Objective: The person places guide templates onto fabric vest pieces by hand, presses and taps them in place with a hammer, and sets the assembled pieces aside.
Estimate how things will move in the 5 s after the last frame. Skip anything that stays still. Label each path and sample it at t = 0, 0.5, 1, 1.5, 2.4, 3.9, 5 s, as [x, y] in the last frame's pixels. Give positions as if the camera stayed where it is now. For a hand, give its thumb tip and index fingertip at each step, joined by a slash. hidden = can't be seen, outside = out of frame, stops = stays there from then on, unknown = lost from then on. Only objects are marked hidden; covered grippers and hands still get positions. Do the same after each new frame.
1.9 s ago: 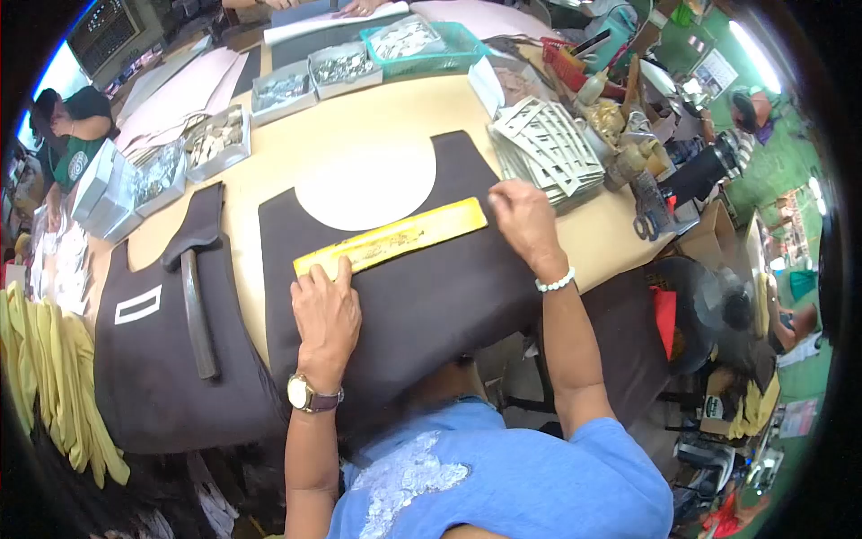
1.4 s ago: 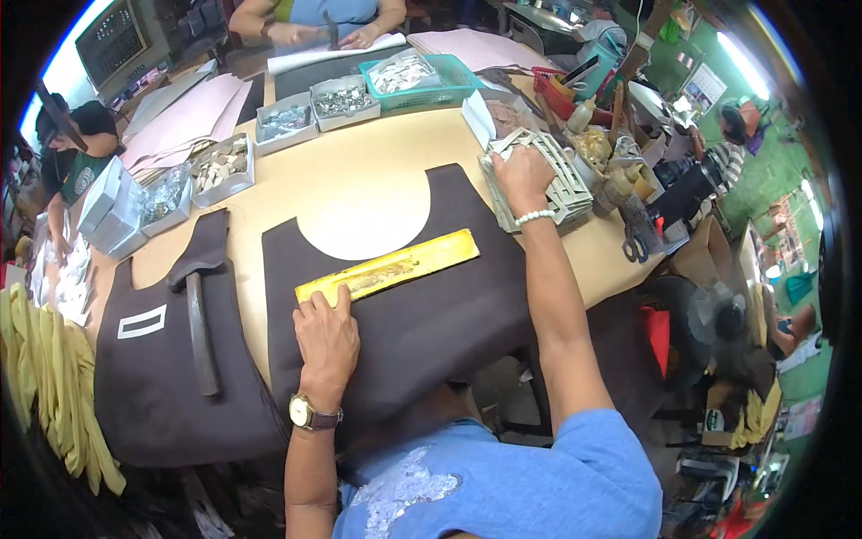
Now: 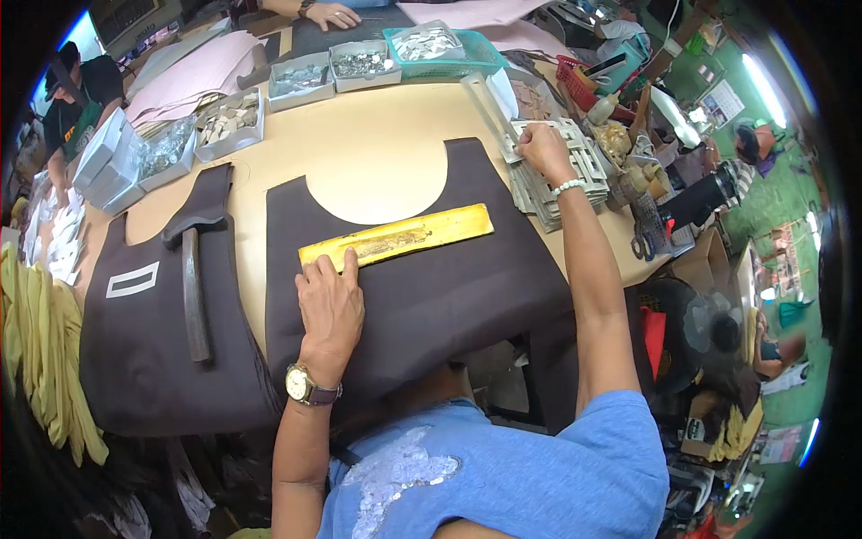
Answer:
white rectangular frame template: [492, 116] [493, 123] [528, 123] [526, 109] [535, 115] [546, 130] [551, 81]
left hand: [347, 285]/[346, 251] [349, 285]/[346, 251] [347, 285]/[346, 251] [349, 286]/[346, 252] [346, 285]/[345, 251] [348, 286]/[346, 252] [337, 267]/[339, 257]
right hand: [521, 148]/[525, 144] [525, 143]/[522, 141] [541, 143]/[548, 140] [526, 151]/[544, 148] [513, 144]/[544, 136] [543, 143]/[542, 142] [577, 121]/[585, 99]

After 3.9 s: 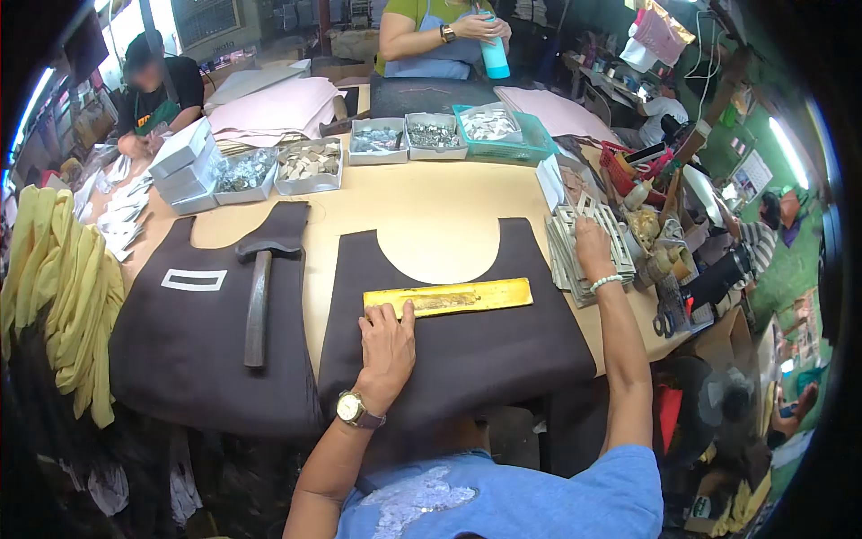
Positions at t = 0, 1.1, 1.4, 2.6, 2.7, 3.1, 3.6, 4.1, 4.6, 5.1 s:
white rectangular frame template: [586, 216] [593, 173] [520, 246] [454, 327] stops
left hand: [402, 332]/[406, 303] [397, 313]/[399, 305] [384, 301]/[389, 297] [398, 326]/[388, 297] [397, 326]/[388, 298] [397, 327]/[389, 297] [395, 326]/[390, 297] [398, 350]/[411, 328] stops
right hand: [582, 227]/[581, 226] [612, 209]/[619, 190] [556, 280]/[559, 258] [498, 315]/[516, 287] [503, 314]/[523, 289] [503, 320]/[522, 296] [504, 323]/[506, 311] [426, 343]/[414, 317] [504, 323]/[503, 294] [425, 351]/[427, 322]

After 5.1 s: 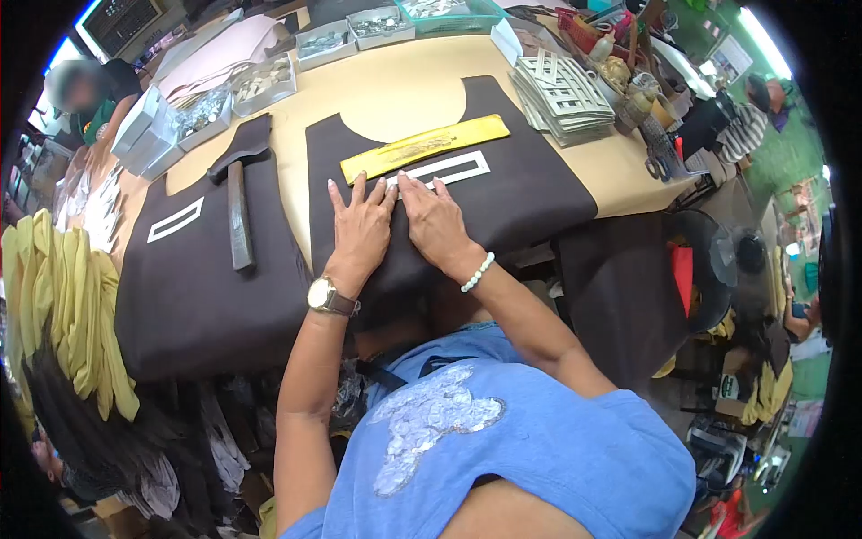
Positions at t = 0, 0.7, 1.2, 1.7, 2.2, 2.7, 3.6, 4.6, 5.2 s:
yellow guide strip: [426, 144] [426, 144] [426, 144] [426, 144] [426, 144] [408, 93] [427, 89] stops
white rectangular frame template: [436, 172] [434, 177] [435, 177] [436, 181] [169, 228] stops
dark fabric vest piece: [444, 218] [444, 218] [444, 218] [444, 218] [444, 218] [444, 218] [231, 294] [228, 291] [228, 286]
left hand: [376, 214]/[393, 187] [378, 207]/[389, 183] [378, 212]/[391, 185] [380, 213]/[390, 185] [370, 218]/[369, 197] [352, 201]/[315, 180] [92, 403]/[84, 401] [120, 251]/[112, 242] [137, 249]/[121, 252]
right hand: [409, 203]/[404, 173] [492, 179]/[487, 156] [412, 181]/[399, 160] [473, 175]/[463, 147] [513, 143]/[515, 119] [413, 86]/[420, 66] [453, 21]/outside [238, 184]/[246, 149] [248, 165]/[269, 128]

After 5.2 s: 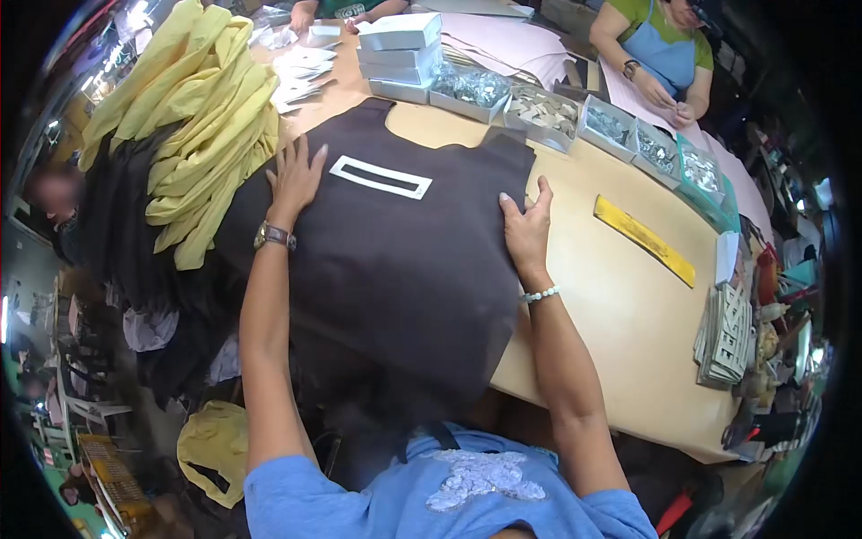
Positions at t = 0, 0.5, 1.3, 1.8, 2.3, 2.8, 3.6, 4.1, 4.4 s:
dark fabric vest piece: [384, 263] [384, 244] [395, 240] [394, 242] [391, 239] [392, 242] [382, 239] [385, 258] [385, 258]
hammer: hidden hidden hidden hidden [506, 195] [522, 205] [431, 240] [472, 210] [467, 212]
left hand: [323, 150]/[302, 134] [346, 141]/[328, 127] [421, 173]/[385, 144] [427, 178]/[388, 146] unknown
right hand: [504, 197]/[541, 178] [509, 199]/[517, 179] [525, 202]/[533, 185] [506, 201]/[513, 198] [499, 224]/[482, 205] [501, 231]/[495, 223] [418, 263]/[416, 252] [463, 290]/[448, 250] [595, 421]/[624, 402]

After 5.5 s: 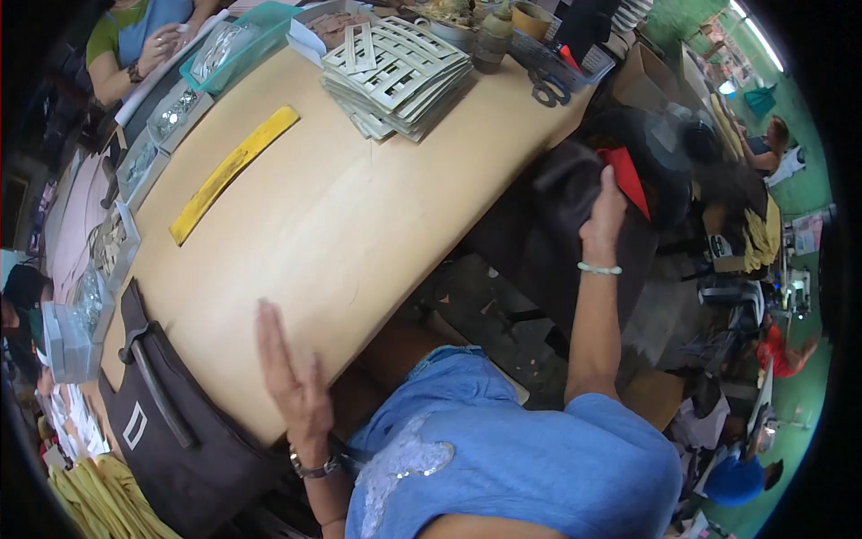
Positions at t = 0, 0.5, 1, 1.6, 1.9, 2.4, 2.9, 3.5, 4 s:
yellow guide strip: [232, 170] [232, 170] [232, 170] [232, 170] [223, 174] [116, 194] [272, 298] [259, 272] [261, 266]
dark fabric vest piece: [559, 216] [311, 202] [295, 301] [289, 298] [318, 304] stops
left hand: [315, 348]/[270, 306] [312, 321]/[285, 286] [230, 390]/[168, 392] [370, 352]/[316, 322] [379, 355]/[325, 327] [380, 354]/[325, 326] [351, 347]/[305, 325] [244, 348]/[213, 337] [243, 347]/[220, 336]
right hand: [609, 165]/[591, 165] [254, 243]/[239, 193] [362, 263]/[379, 203] [282, 178]/[284, 136] [216, 182]/[216, 162] [107, 185]/[109, 169] [290, 184]/[282, 164] [358, 182]/[355, 160] [362, 185]/[356, 161]

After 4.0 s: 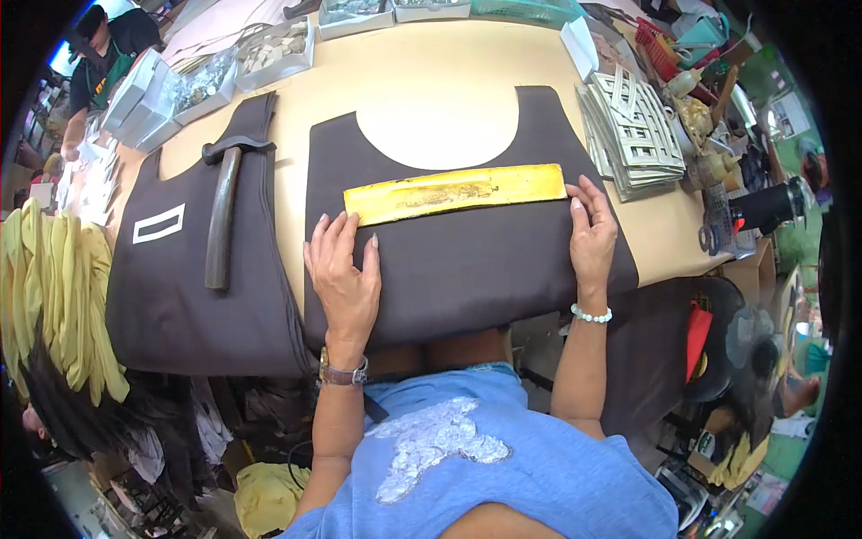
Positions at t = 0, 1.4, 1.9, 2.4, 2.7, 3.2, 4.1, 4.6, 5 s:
white rectangular frame template: hidden hidden hidden hidden [625, 90] [631, 93] [466, 231] [460, 227] [460, 227]
left hand: [369, 243]/[354, 216] [370, 243]/[357, 217] [370, 242]/[358, 220] [390, 234]/[399, 199] [388, 237]/[399, 198] [390, 239]/[397, 202] [383, 210]/[387, 199] [391, 231]/[388, 198] [389, 229]/[388, 197]
right hand: [574, 201]/[581, 179] [561, 203]/[561, 191] [559, 202]/[558, 191] [555, 190]/[558, 186] [621, 104]/[630, 104] [629, 101]/[637, 97] [520, 211]/[532, 183] [518, 204]/[531, 180] [530, 218]/[549, 190]

